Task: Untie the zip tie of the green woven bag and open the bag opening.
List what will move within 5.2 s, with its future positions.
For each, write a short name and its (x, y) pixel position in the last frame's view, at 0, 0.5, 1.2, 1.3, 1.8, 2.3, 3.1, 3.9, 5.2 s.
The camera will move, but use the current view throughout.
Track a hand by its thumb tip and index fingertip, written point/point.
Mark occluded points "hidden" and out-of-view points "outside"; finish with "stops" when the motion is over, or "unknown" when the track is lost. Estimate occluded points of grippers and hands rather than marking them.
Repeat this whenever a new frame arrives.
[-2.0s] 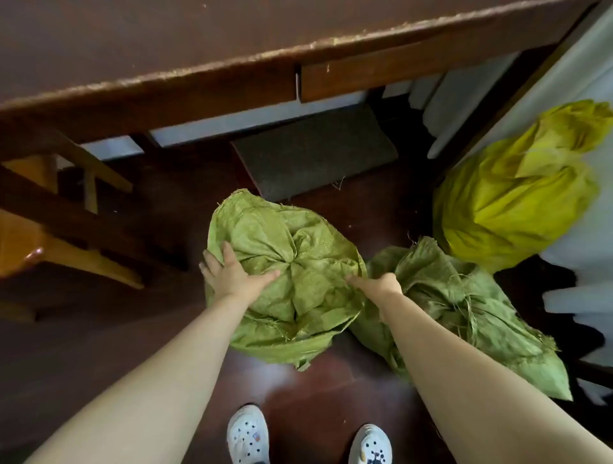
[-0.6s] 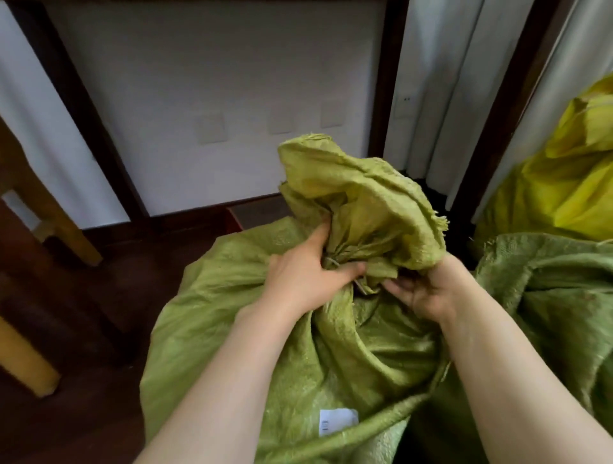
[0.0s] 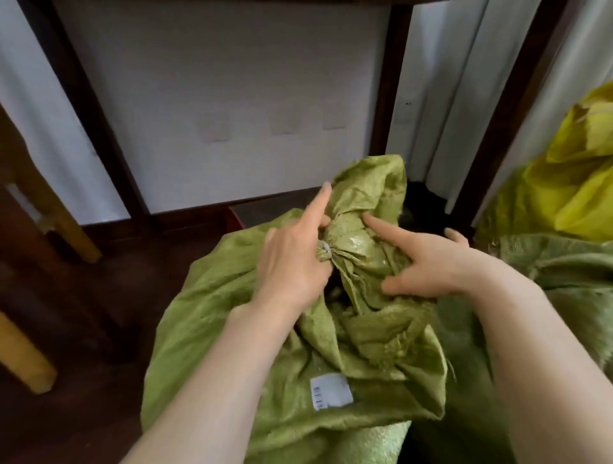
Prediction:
light green woven bag: (302, 340) (318, 344) (316, 355) (314, 359) (312, 370) (307, 362) (318, 352) (316, 347) (304, 372)
white zip tie: (326, 250) (326, 250) (326, 250) (326, 250) (326, 250) (347, 230) (338, 228) (326, 265) (321, 263)
left hand: (330, 254)/(326, 172) (321, 251)/(349, 220) (346, 236)/(340, 259) (350, 238)/(344, 269) (313, 273)/(332, 238) (385, 256)/(353, 230) (343, 253)/(347, 163) (349, 308)/(373, 205) (335, 278)/(319, 257)
right hand: (375, 285)/(354, 215) (360, 284)/(348, 197) (308, 325)/(314, 184) (312, 330)/(317, 191) (348, 303)/(336, 242) (356, 274)/(353, 240) (341, 233)/(342, 230) (347, 269)/(348, 269) (337, 256)/(335, 256)

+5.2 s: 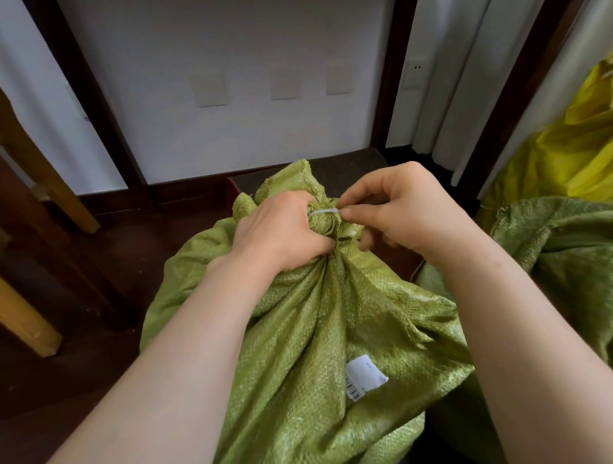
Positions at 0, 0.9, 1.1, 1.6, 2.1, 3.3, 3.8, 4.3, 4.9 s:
light green woven bag: (306, 330) (303, 316) (301, 322) stops
white zip tie: (327, 211) (334, 213) (330, 221) (337, 227) (335, 220) (346, 220) (350, 221) (349, 218) (346, 214)
left hand: (339, 236)/(323, 215) (341, 211)/(340, 205) (336, 217)/(336, 213) (339, 222)/(337, 223) (335, 218)/(334, 216) (347, 216)/(343, 214) (353, 217)/(349, 214) (348, 216)/(344, 213) (350, 214)/(346, 210)
right hand: (342, 212)/(340, 212) (339, 212)/(339, 216) (341, 219)/(337, 224) (340, 226)/(338, 231) (338, 216)/(338, 228) (353, 219)/(348, 227) (356, 224)/(349, 230) (354, 211)/(353, 219) (352, 206)/(354, 223)

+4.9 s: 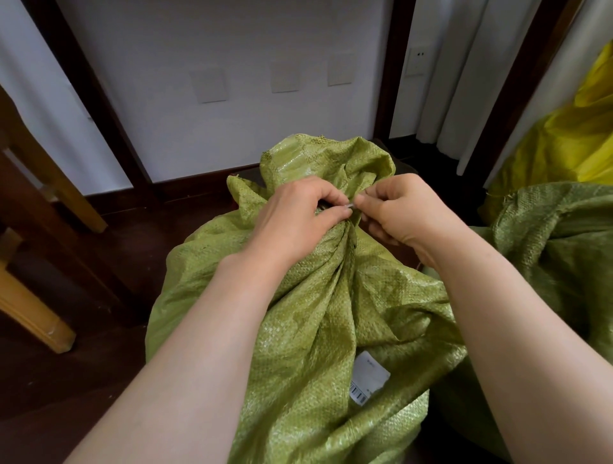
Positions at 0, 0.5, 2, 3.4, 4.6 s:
light green woven bag: (306, 316) (306, 316) (305, 309) (374, 223) (374, 223)
white zip tie: (349, 205) (349, 203) (340, 189) outside hidden
left hand: (353, 205)/(350, 200) (354, 203)/(349, 198) (334, 189)/(338, 182) outside outside
right hand: (355, 197)/(358, 213) (352, 202)/(356, 221) (340, 201)/(342, 200) outside outside

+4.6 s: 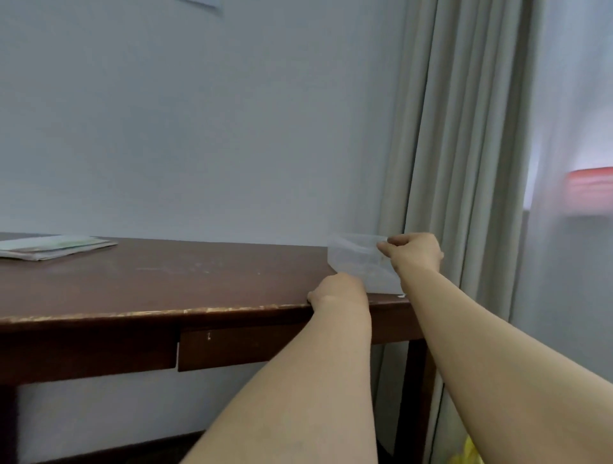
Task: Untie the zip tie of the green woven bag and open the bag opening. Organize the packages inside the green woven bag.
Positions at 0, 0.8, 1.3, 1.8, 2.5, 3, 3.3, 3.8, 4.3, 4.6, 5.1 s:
light green woven bag: (182, 463) outside outside outside outside outside outside outside outside outside outside
left hand: (343, 305)/(343, 293) outside outside outside outside outside outside outside outside outside outside
right hand: (386, 241)/(393, 238) outside outside outside outside outside outside outside outside outside outside

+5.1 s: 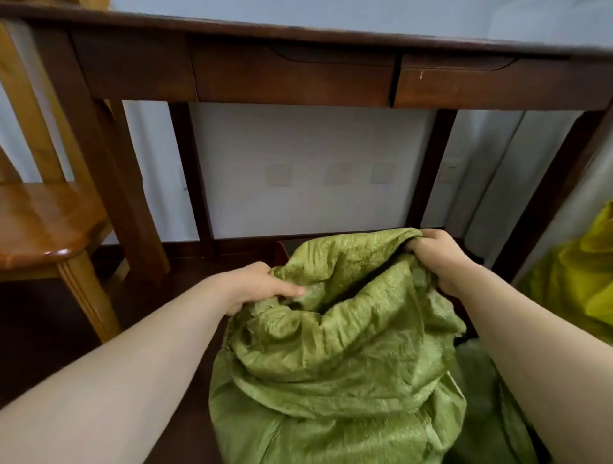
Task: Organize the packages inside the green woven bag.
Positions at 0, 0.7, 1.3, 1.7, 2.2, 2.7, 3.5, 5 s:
light green woven bag: (340, 354) (335, 369) (337, 375) (340, 387) (340, 384) (320, 389) (304, 384) (284, 403)
left hand: (314, 300)/(286, 287) (245, 256)/(250, 267) (282, 252)/(284, 284) (339, 285)/(324, 238) (330, 283)/(326, 295) (248, 245)/(260, 241) (245, 277)/(248, 290) (244, 276)/(240, 305)
right hand: (404, 251)/(398, 247) (407, 360)/(365, 296) (335, 280)/(333, 284) (334, 238)/(338, 257) (396, 299)/(392, 286) (390, 348)/(374, 278) (316, 280)/(317, 278) (301, 304)/(308, 308)

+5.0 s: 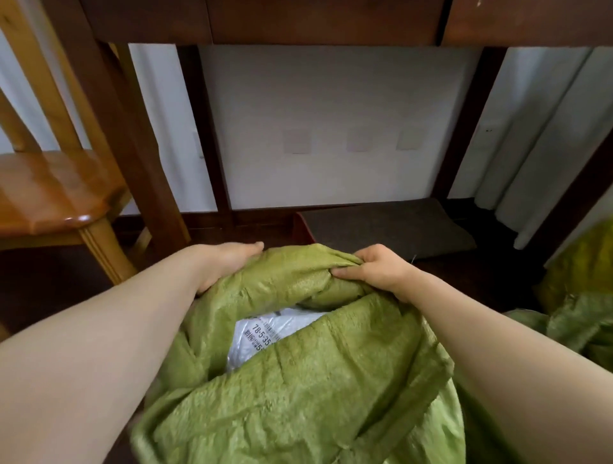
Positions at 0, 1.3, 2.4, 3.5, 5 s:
light green woven bag: (311, 373) (320, 384) (316, 363) (302, 367) (345, 384)
left hand: (267, 244)/(263, 274) (246, 245)/(245, 261) (340, 233)/(331, 245) (255, 238)/(268, 247) (362, 237)/(360, 253)
right hand: (328, 274)/(336, 278) (397, 271)/(389, 277) (354, 325)/(374, 262) (420, 313)/(412, 305) (363, 263)/(362, 224)

